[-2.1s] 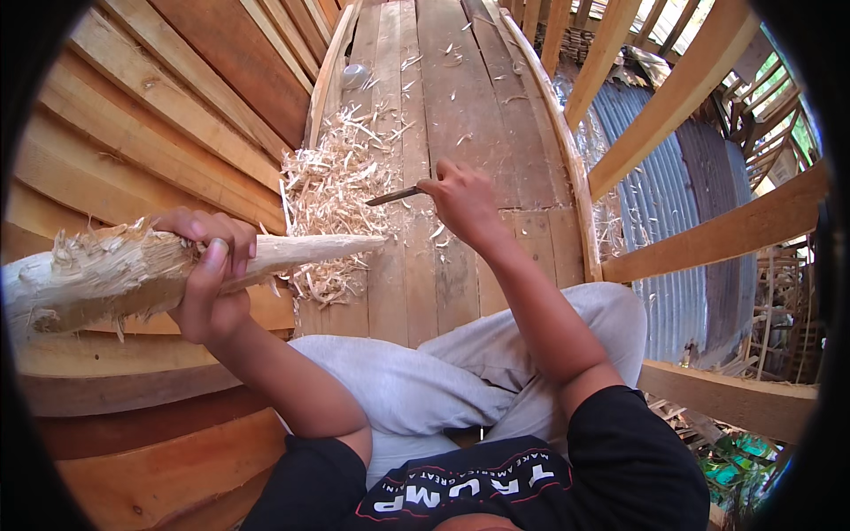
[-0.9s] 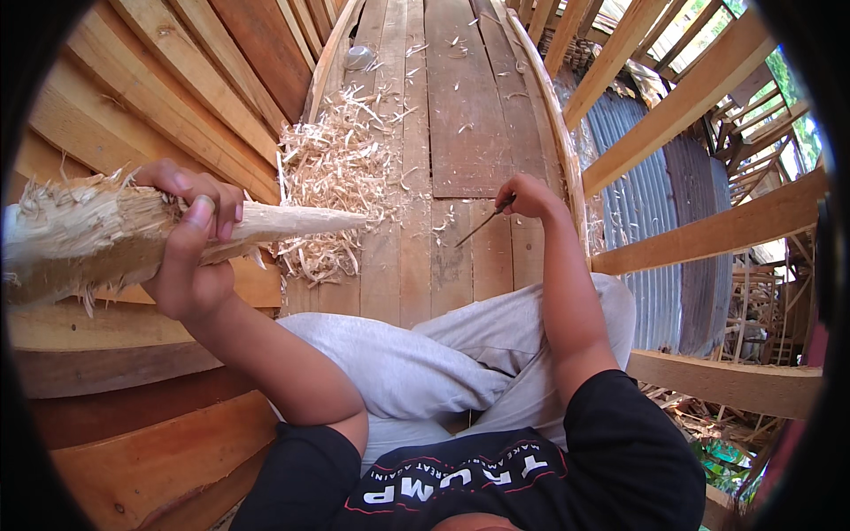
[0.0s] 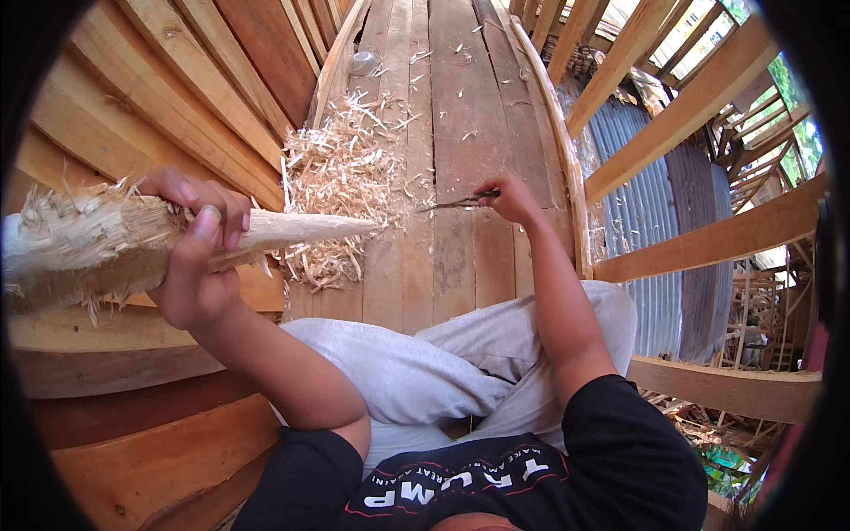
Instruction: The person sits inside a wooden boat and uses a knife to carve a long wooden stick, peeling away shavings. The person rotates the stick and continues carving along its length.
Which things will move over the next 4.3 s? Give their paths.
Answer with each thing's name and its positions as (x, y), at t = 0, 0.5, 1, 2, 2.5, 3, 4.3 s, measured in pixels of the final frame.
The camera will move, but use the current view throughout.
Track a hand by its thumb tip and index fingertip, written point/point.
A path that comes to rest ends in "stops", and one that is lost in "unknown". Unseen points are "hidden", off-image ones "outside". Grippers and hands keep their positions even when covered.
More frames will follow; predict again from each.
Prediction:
carving knife: (471, 199) (463, 214) (461, 217) (452, 232) (446, 205) (468, 230) (393, 240)
right hand: (485, 208)/(478, 197) (481, 208)/(473, 198) (480, 210)/(469, 204) (474, 220)/(463, 214) (469, 206)/(461, 197) (488, 208)/(479, 206) (417, 241)/(415, 236)

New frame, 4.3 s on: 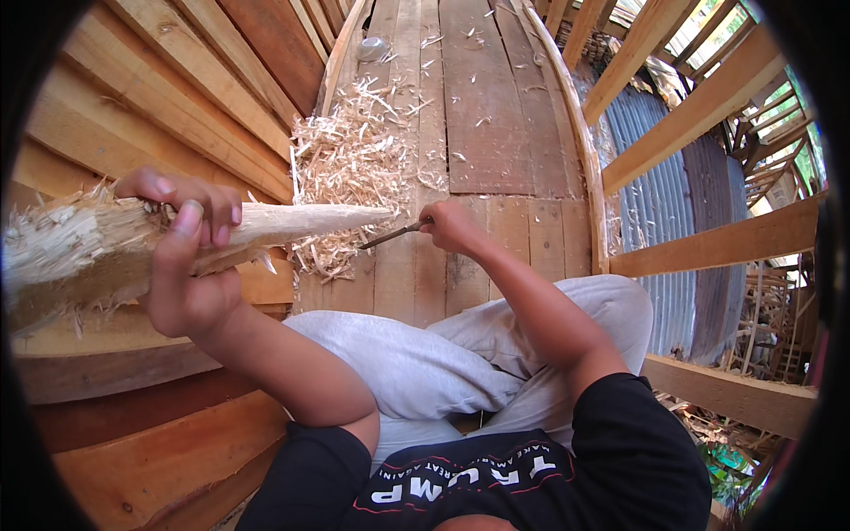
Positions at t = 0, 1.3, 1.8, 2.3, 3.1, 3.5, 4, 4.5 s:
long pale wooden stick: (149, 242) (172, 222) (164, 228) (154, 240) (147, 250) (147, 250) (148, 253) hidden
carving knife: (405, 230) (422, 204) (421, 217) (427, 210) (464, 204) (450, 223) (440, 222) (438, 223)
left hand: (182, 216)/(160, 176) (230, 194)/(206, 152) (215, 199)/(190, 157) (202, 214)/(176, 170) (194, 221)/(168, 176) (192, 225)/(166, 179) (193, 227)/(165, 186) unknown
right hand: (430, 231)/(428, 226) (439, 237)/(434, 214) (433, 253)/(430, 241) (439, 244)/(438, 239) (451, 247)/(465, 214) (438, 266)/(450, 234) (436, 266)/(447, 236) (431, 253)/(435, 231)

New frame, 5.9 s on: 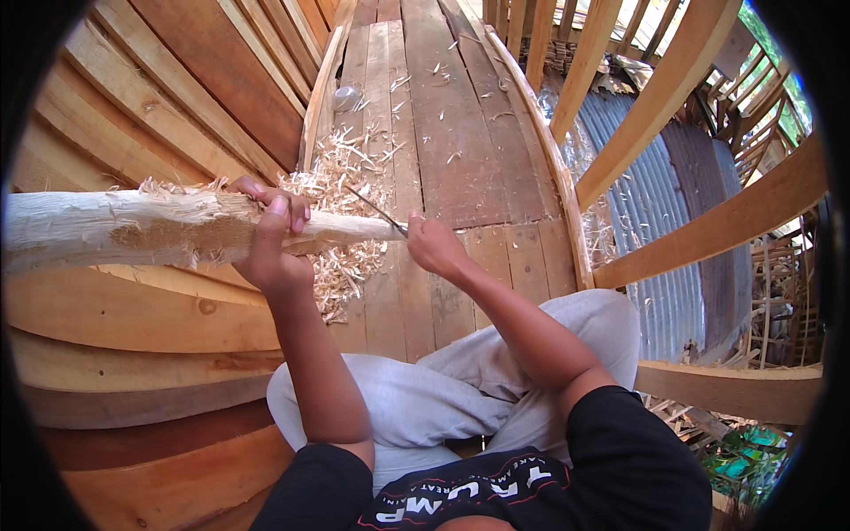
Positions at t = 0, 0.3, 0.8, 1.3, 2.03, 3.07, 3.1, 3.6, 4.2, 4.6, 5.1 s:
long pale wooden stick: (206, 226) (207, 224) (220, 233) (219, 234) (204, 230) (208, 273) (203, 279) (222, 273) (211, 273) (198, 274) (216, 272)
carving knife: (392, 222) (389, 227) (424, 227) (397, 228) (376, 234) (378, 232) (358, 238) (402, 231) (397, 235) (374, 233) (384, 232)
left hand: (278, 204)/(257, 188) (275, 204)/(251, 187) (307, 213)/(282, 194) (292, 216)/(269, 198) (260, 205)/(237, 196) (282, 279)/(256, 252) (281, 282)/(254, 254) (285, 283)/(261, 259) (271, 285)/(246, 258) (256, 282)/(234, 259) (272, 284)/(247, 260)
right hand: (413, 213)/(423, 244) (409, 218)/(416, 242) (439, 223)/(444, 240) (413, 220)/(421, 246) (399, 223)/(408, 248) (399, 222)/(409, 252) (391, 222)/(404, 254) (421, 223)/(426, 244) (412, 228)/(418, 249) (396, 230)/(407, 255) (404, 222)/(412, 249)

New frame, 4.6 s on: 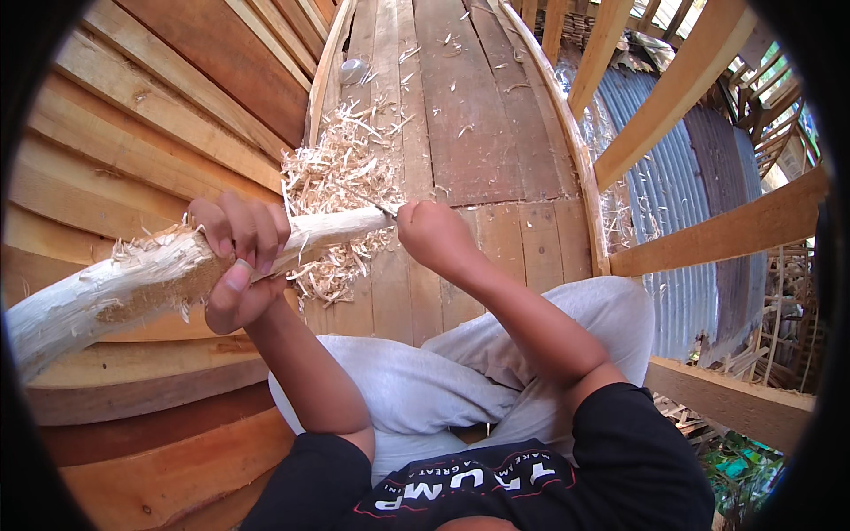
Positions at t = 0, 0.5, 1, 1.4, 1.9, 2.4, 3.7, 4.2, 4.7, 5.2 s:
long pale wooden stick: (183, 268) (200, 266) (203, 270) (201, 266) (190, 270) (201, 262) (190, 265) (192, 265) (194, 258) (191, 272)
carving knife: (384, 210) (394, 208) (443, 210) (426, 209) (362, 220) (406, 200) (399, 208) (376, 211) (417, 203) (389, 210)
left hand: (244, 273)/(222, 249) (260, 275)/(234, 250) (263, 278)/(236, 252) (261, 274)/(235, 249) (249, 273)/(225, 245) (267, 265)/(239, 239) (249, 269)/(225, 242) (254, 275)/(227, 251) (253, 270)/(228, 246) (252, 276)/(225, 255)
right hand: (406, 207)/(419, 233) (415, 199)/(423, 227) (454, 202)/(458, 215) (439, 205)/(444, 224) (398, 215)/(409, 238) (428, 198)/(433, 219) (418, 204)/(427, 225) (405, 204)/(418, 234) (432, 191)/(438, 216) (417, 200)/(427, 225)

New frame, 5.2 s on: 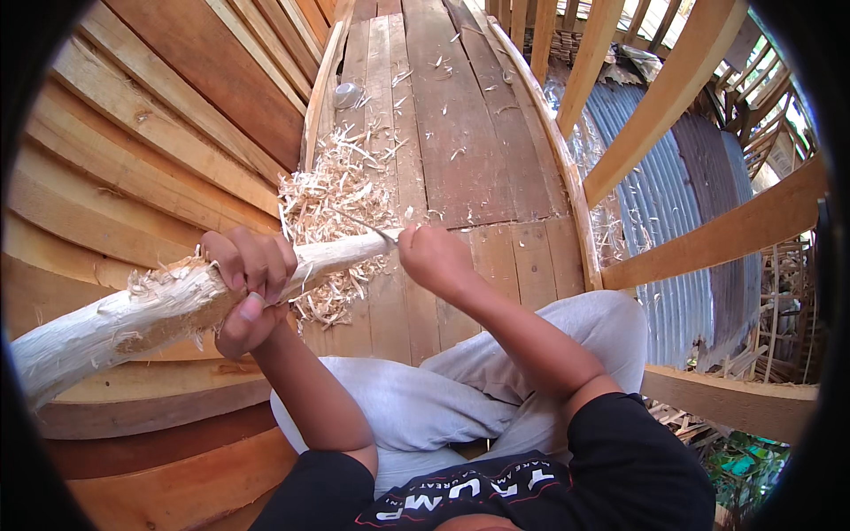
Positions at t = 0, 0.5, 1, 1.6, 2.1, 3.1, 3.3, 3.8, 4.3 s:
long pale wooden stick: (199, 296) (211, 239) (225, 275) (233, 277) (228, 279) (231, 267) (231, 272) stops
carving knife: (384, 235) (406, 224) (410, 229) (424, 228) (423, 231) (413, 224) (412, 225) (390, 232) (388, 233)
left hand: (258, 301)/(232, 280) (265, 221)/(254, 202) (308, 276)/(288, 262) (309, 284)/(286, 272) (301, 285)/(276, 276) (304, 270)/(279, 261) (305, 282)/(281, 268) (294, 283)/(272, 271) (293, 280)/(273, 269)
right hand: (411, 225)/(422, 249) (433, 229)/(437, 244) (424, 223)/(430, 241) (435, 223)/(440, 240) (437, 227)/(442, 241) (428, 224)/(432, 239) (428, 222)/(431, 241) (413, 226)/(417, 244) (420, 221)/(424, 240)

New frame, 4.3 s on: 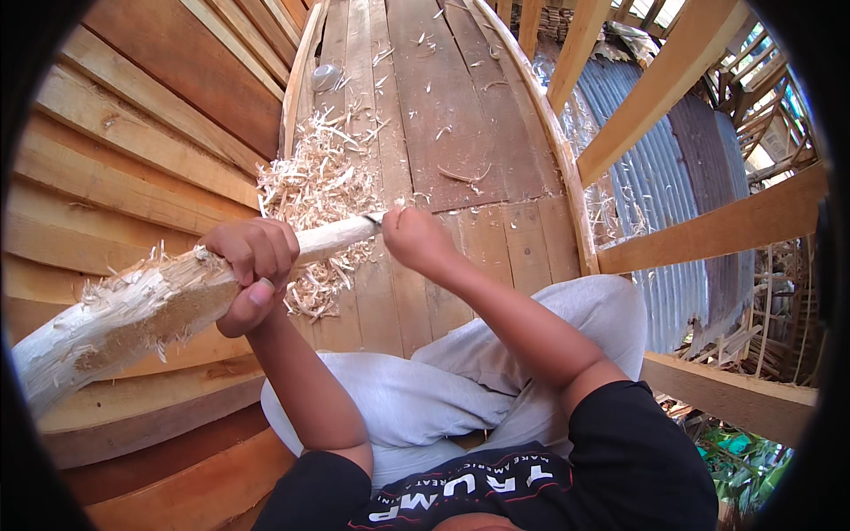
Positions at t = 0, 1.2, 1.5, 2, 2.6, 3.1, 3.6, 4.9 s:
long pale wooden stick: (195, 288) (197, 280) (196, 281) (193, 276) (164, 289) (144, 301) (134, 324) (134, 337)
carving knife: (372, 220) (421, 212) (414, 215) (427, 213) (434, 159) (480, 206) (446, 226) (467, 239)
left hand: (265, 288)/(243, 276) (265, 286)/(243, 272) (263, 286)/(241, 272) (259, 281)/(238, 267) (211, 275)/(194, 267) (193, 285)/(177, 276) (177, 303)/(163, 296) (165, 319)/(149, 310)
right hand: (405, 206)/(410, 225) (428, 216)/(439, 228) (423, 216)/(429, 225) (435, 216)/(442, 226) (448, 183)/(455, 198) (471, 234)/(480, 230) (455, 266)/(455, 238) (421, 277)/(434, 242)

